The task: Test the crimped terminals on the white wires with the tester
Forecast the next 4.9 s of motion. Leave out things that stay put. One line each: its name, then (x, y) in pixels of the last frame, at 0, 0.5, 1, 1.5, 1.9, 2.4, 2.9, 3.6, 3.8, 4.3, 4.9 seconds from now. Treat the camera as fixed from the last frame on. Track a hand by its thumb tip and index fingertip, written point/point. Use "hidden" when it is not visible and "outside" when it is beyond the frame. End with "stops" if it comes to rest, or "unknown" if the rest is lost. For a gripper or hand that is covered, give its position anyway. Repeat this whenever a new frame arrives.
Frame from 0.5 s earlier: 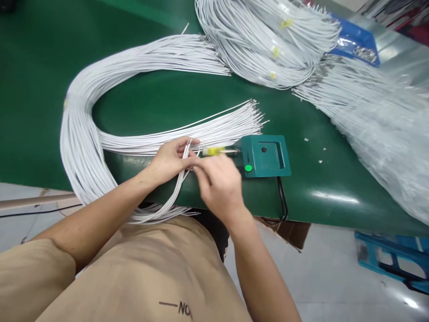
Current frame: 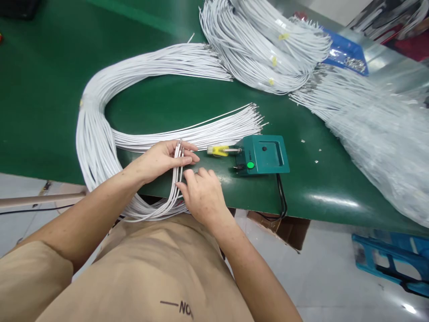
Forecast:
small bunch of white wires: (176, 179) (175, 185) (179, 187) (179, 187) (180, 187) (180, 189) (182, 186) (183, 181) (184, 180) (177, 181) (178, 187)
left hand: (195, 160)/(196, 152) (193, 168)/(194, 153) (200, 169)/(199, 154) (200, 172)/(204, 151) (200, 169)/(204, 148) (203, 170)/(210, 159) (209, 162)/(210, 152) (209, 157)/(207, 145) (209, 157)/(206, 146) (202, 153)/(199, 159) (192, 161)/(201, 158)
right hand: (178, 182)/(186, 182) (187, 177)/(190, 185) (203, 158)/(200, 161) (206, 151)/(204, 163) (209, 157)/(203, 157) (211, 161)/(209, 165) (218, 161)/(213, 161) (235, 149)/(227, 153) (228, 147)/(225, 142) (183, 187)/(182, 191) (186, 176)/(185, 183)

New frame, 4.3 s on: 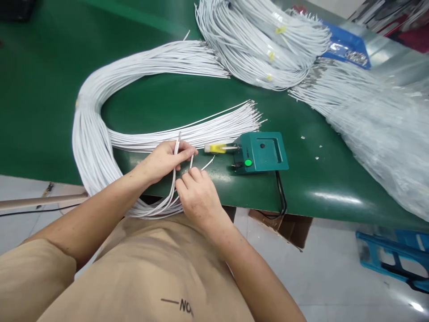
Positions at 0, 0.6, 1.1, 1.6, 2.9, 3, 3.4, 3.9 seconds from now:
small bunch of white wires: (174, 179) (175, 185) (176, 181) (172, 185) (177, 185) (178, 185) (182, 181) (183, 179)
left hand: (199, 151)/(196, 157) (189, 158)/(198, 156) (187, 156)/(185, 153) (194, 171)/(182, 160) (193, 165)/(198, 151) (193, 164)/(199, 154) (209, 156)/(207, 145) (207, 157)/(205, 144)
right hand: (181, 185)/(179, 189) (183, 174)/(183, 181) (187, 173)/(186, 180) (192, 154)/(192, 159) (199, 158)/(195, 162) (201, 160)/(196, 163) (227, 146)/(224, 146) (230, 148)/(224, 150)

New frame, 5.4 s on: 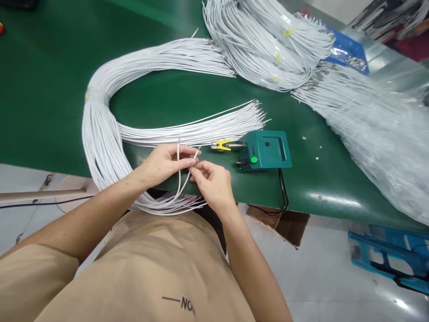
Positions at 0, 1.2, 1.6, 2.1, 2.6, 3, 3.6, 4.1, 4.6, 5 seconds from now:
small bunch of white wires: (181, 183) (181, 183) (182, 183) (182, 183) (189, 180) (193, 175) (193, 174) (183, 176) (185, 181) (184, 181)
left hand: (198, 161)/(200, 155) (199, 165)/(189, 157) (200, 163)/(206, 146) (199, 163)/(208, 149) (208, 159)/(212, 146) (215, 152)/(214, 139) (212, 154)/(210, 141) (204, 153)/(207, 150) (201, 167)/(202, 157) (197, 165)/(194, 150)
right hand: (194, 167)/(192, 173) (208, 145)/(201, 153) (205, 151)/(201, 150) (212, 153)/(208, 156) (216, 154)/(211, 152) (233, 147)/(228, 144) (225, 146)/(219, 144) (192, 178)/(190, 185) (198, 151)/(198, 155) (202, 150)/(203, 156)

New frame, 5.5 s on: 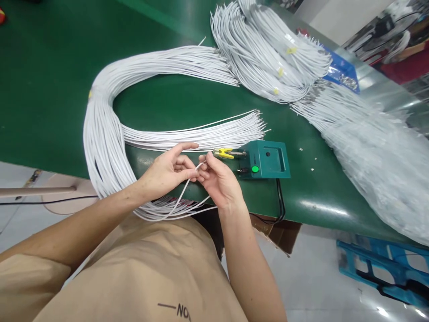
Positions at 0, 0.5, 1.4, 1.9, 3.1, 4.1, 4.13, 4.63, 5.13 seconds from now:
small bunch of white wires: (185, 187) (185, 186) (180, 185) (179, 186) (187, 187) (200, 179) (200, 179) (196, 175) (193, 217)
left hand: (199, 172)/(199, 147) (199, 169)/(200, 145) (192, 166)/(198, 138) (195, 170)/(198, 139) (203, 167)/(209, 156) (214, 162)/(214, 148) (214, 162)/(214, 148) (208, 163)/(207, 145) (185, 164)/(187, 139)
right hand: (207, 152)/(199, 157) (206, 157)/(201, 157) (214, 154)/(209, 154) (201, 154)/(200, 159) (208, 163)/(203, 167) (237, 153)/(233, 153) (237, 153)/(233, 151) (173, 196)/(171, 202) (164, 221)/(160, 222)

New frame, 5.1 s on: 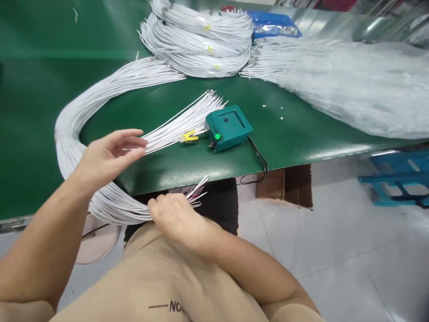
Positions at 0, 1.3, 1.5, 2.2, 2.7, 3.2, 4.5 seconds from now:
thick bunch of white wires with terminals: (164, 132) (141, 108) (152, 116) (190, 145) (174, 150) (164, 152) (163, 150)
left hand: (147, 151)/(144, 133) (142, 124)/(134, 128) unknown
right hand: (158, 210)/(155, 213) (227, 147)/(218, 111) (231, 145)/(217, 111) (214, 135)/(205, 137) (188, 135)/(191, 141) (193, 124)/(192, 131) (183, 133)/(180, 136)

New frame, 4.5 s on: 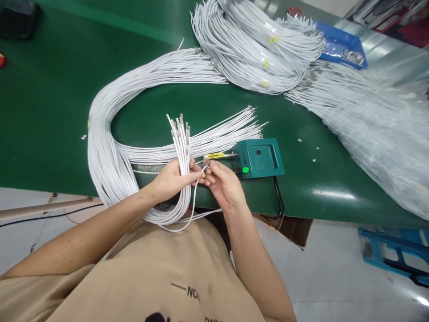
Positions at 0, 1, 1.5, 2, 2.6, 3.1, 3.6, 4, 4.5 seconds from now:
thick bunch of white wires with terminals: (184, 170) (188, 171) (189, 166) (189, 164) (189, 165) (185, 168) (189, 174) (178, 171) (169, 176)
left hand: (204, 175)/(198, 172) (206, 176)/(208, 158) (206, 170)/(210, 156) (208, 164)/(206, 157) (203, 166)/(202, 154) (203, 167)/(202, 158) (206, 180)/(208, 171) (199, 170)/(199, 165) (187, 170)/(190, 162)
right hand: (211, 161)/(205, 161) (208, 165)/(205, 171) (216, 158)/(215, 154) (228, 157)/(222, 157) (218, 157)/(214, 151) (192, 204)/(190, 208) (205, 177)/(205, 181) (202, 166)/(201, 171) (194, 180)/(192, 186)

